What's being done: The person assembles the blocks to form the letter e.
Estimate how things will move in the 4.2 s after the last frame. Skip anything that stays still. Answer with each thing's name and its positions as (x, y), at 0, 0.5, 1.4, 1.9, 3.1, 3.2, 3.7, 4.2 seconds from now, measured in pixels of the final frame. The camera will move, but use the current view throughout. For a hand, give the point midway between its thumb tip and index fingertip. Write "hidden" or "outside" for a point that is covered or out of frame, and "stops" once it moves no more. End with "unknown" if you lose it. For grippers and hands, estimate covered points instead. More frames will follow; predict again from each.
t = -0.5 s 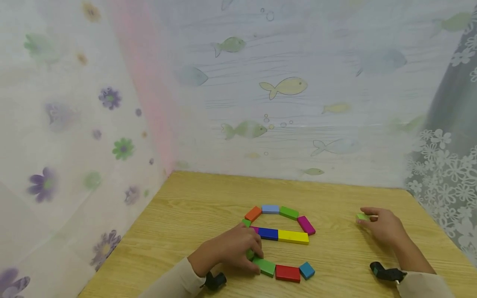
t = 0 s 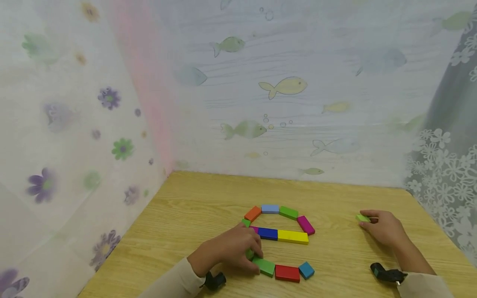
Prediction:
small lime green block: (363, 219) (361, 217) (337, 232) (325, 245) (314, 259) stops
right hand: (357, 216) (356, 215) (333, 230) (320, 244) (309, 259) stops

